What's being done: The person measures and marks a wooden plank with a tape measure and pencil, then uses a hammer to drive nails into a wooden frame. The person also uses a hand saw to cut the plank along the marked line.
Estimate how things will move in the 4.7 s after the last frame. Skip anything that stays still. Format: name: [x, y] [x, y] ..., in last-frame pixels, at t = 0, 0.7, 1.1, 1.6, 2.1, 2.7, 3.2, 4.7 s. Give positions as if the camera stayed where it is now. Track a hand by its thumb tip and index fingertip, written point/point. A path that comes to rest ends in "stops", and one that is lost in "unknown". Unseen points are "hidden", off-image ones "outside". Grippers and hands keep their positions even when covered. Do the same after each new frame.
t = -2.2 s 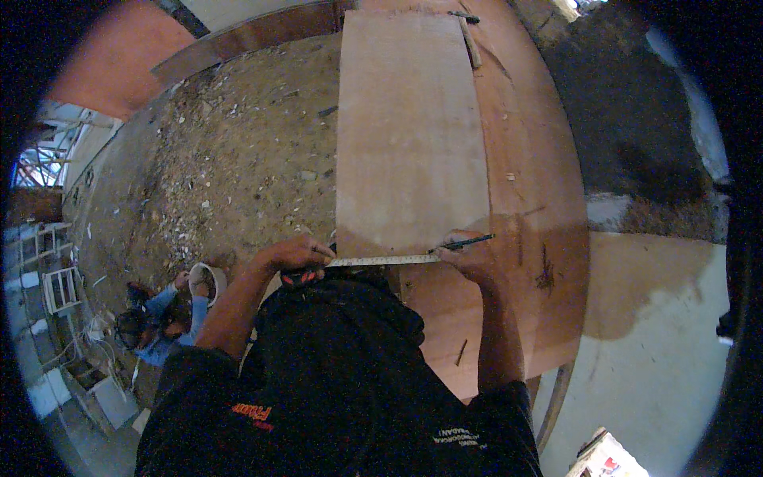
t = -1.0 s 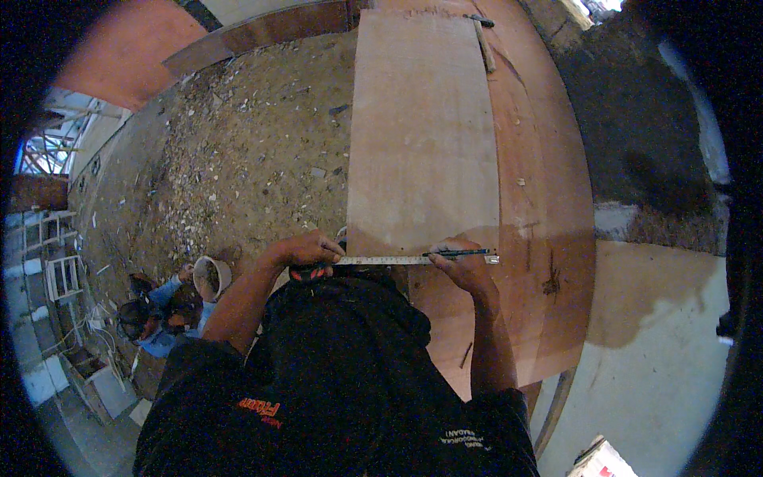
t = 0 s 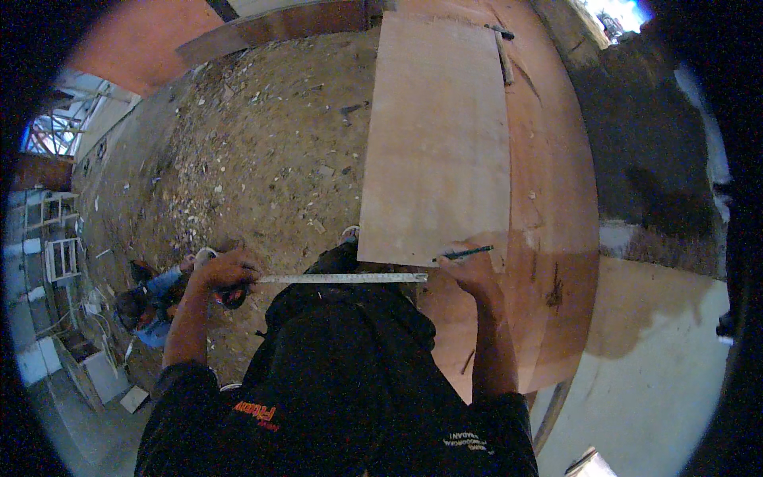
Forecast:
black and red tape measure: [232, 293] [239, 285] [240, 278] [247, 268] [263, 262] [259, 265] [250, 268] [303, 252]
dark pencil: [466, 253] [471, 254] [470, 255] [471, 259] [477, 254] [473, 256] [468, 259] [416, 246]
left hand: [256, 277]/[256, 278] [265, 264]/[267, 269] [268, 260]/[266, 268] [272, 255]/[271, 259] [287, 251]/[289, 255] [282, 254]/[277, 260] [272, 253]/[270, 260] [345, 254]/[338, 261]
right hand: [442, 260]/[446, 258] [442, 261]/[449, 259] [442, 263]/[452, 261] [445, 267]/[453, 264] [453, 262]/[457, 258] [446, 262]/[454, 256] [445, 261]/[452, 255] [407, 253]/[417, 253]

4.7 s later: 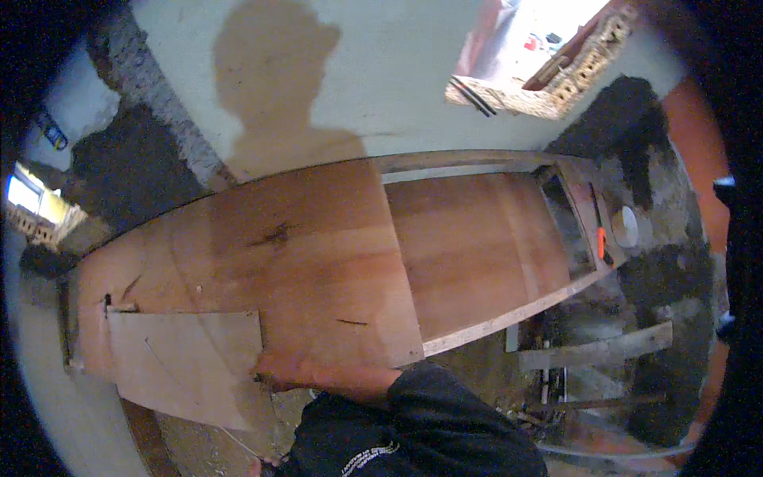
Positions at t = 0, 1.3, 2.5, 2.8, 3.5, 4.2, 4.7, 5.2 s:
black and red tape measure: [269, 467] [295, 474] [307, 452] stops
dark pencil: [259, 378] [324, 400] [278, 309] [249, 329] [257, 346] [264, 348] stops
left hand: [267, 439]/[277, 441] [284, 457]/[296, 459] [291, 434]/[301, 435] stops
right hand: [266, 385]/[266, 376] [314, 399]/[303, 388] [272, 341]/[279, 336] [257, 354]/[262, 348] [271, 372]/[273, 365] stops

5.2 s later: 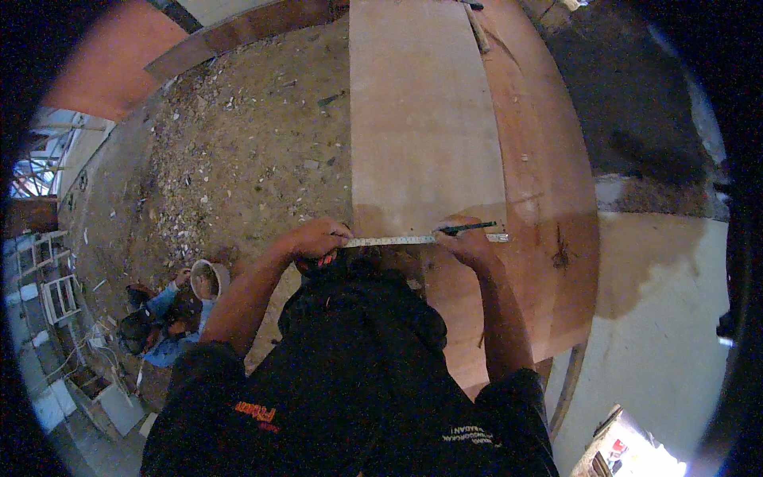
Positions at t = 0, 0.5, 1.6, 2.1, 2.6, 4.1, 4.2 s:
black and red tape measure: [318, 261] [317, 256] [322, 77] [318, 69] [315, 54] stops
dark pencil: [466, 228] [464, 225] [425, 203] [453, 118] [482, 32] [456, 35] [456, 35]
left hand: [346, 242]/[347, 249] [346, 244]/[345, 250] [344, 60]/[344, 68] [341, 52]/[339, 61] [343, 39]/[347, 46] stops
right hand: [437, 234]/[444, 233] [433, 236]/[441, 229] [422, 171]/[425, 177] [445, 92]/[450, 97] [451, 30]/[453, 39] [432, 37]/[431, 39] [432, 37]/[431, 39]

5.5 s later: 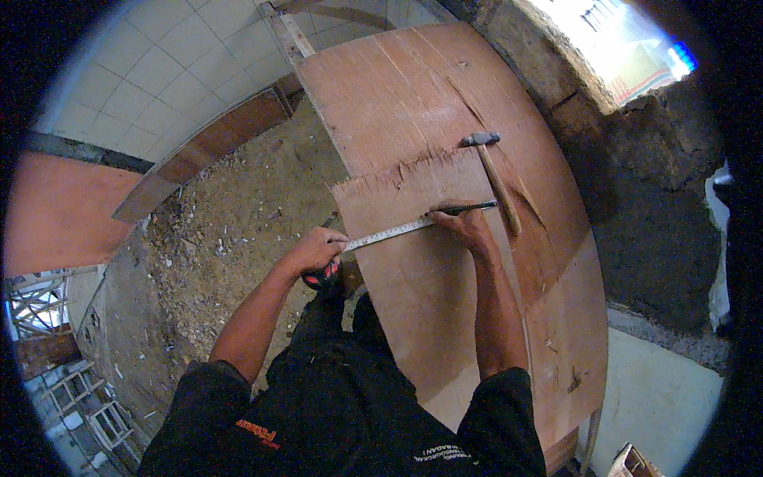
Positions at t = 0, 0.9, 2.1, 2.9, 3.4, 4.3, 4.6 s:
black and red tape measure: [321, 275] [320, 274] [340, 279] [373, 133] [407, 125] [424, 135] [395, 137]
dark pencil: [463, 209] [462, 209] [455, 349] [488, 399] [510, 375] [509, 376] [502, 398]
left hand: [342, 246]/[346, 247] [341, 246]/[345, 246] [350, 297]/[354, 291] [393, 145]/[384, 143] [429, 133]/[419, 132] [441, 135]/[430, 134] [420, 149]/[408, 151]
right hand: [437, 215]/[435, 211] [434, 216]/[433, 213] [439, 327]/[441, 332] [491, 374]/[486, 378] [511, 351]/[502, 355] [505, 354]/[498, 356] [509, 378]/[503, 378]

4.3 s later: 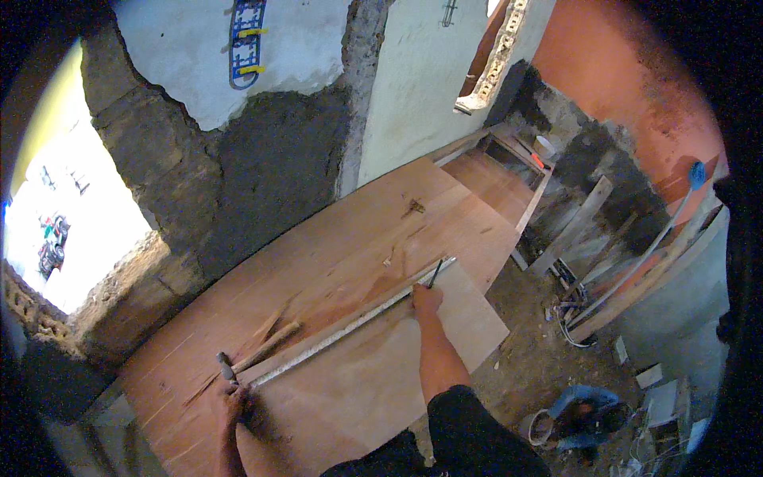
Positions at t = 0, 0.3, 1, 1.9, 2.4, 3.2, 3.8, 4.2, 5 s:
black and red tape measure: [247, 402] [256, 426] [505, 384] [567, 308] [584, 253] [574, 203] [566, 198] stops
dark pencil: [434, 274] [455, 281] [538, 354] [570, 302] [573, 250] [570, 197] [563, 193] hidden hidden
left hand: [243, 389]/[244, 396] [260, 405]/[265, 414] [508, 370]/[508, 377] [567, 299]/[562, 303] [544, 227]/[536, 218] [517, 233]/[508, 232] [514, 238]/[503, 233] stops
right hand: [416, 285]/[419, 290] [437, 281]/[438, 285] [531, 354]/[524, 357] [573, 310]/[564, 311] [583, 253]/[581, 254] [573, 205]/[570, 204] [566, 201]/[564, 200] stops

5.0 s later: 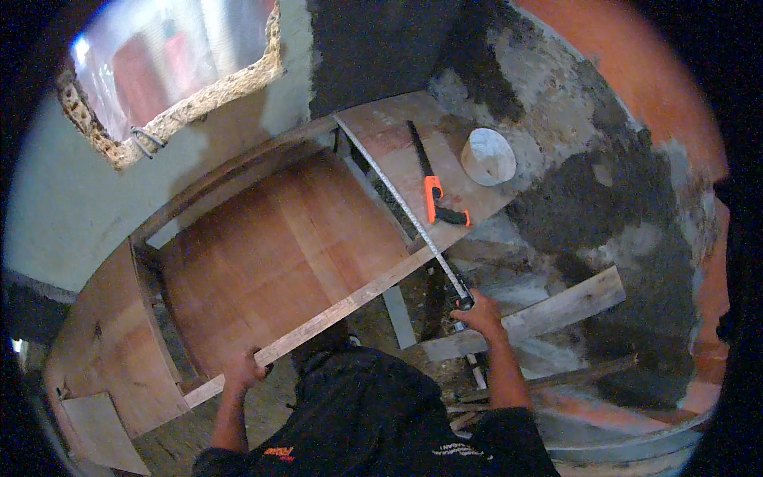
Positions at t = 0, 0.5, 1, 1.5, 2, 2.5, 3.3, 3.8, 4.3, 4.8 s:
black and red tape measure: [466, 304] [468, 305] [473, 309] [474, 309] [474, 308] [473, 307] [423, 371] [307, 440] outside outside
dark pencil: hidden [469, 291] [474, 293] [475, 293] [475, 293] [474, 292] [429, 356] [301, 427] outside [177, 466]
left hand: [265, 370]/[259, 352] [269, 372]/[261, 352] [270, 380]/[262, 357] [270, 380]/[262, 358] [270, 380]/[263, 359] [270, 380]/[264, 359] [271, 373]/[261, 354] [267, 436]/[274, 425] outside outside
right hand: [454, 314]/[467, 300] [456, 316]/[469, 304] [463, 317]/[476, 305] [462, 316]/[475, 306] [461, 316]/[474, 305] [460, 317]/[472, 305] [414, 384]/[421, 363] [308, 460]/[298, 430] outside [182, 475]/[179, 466]

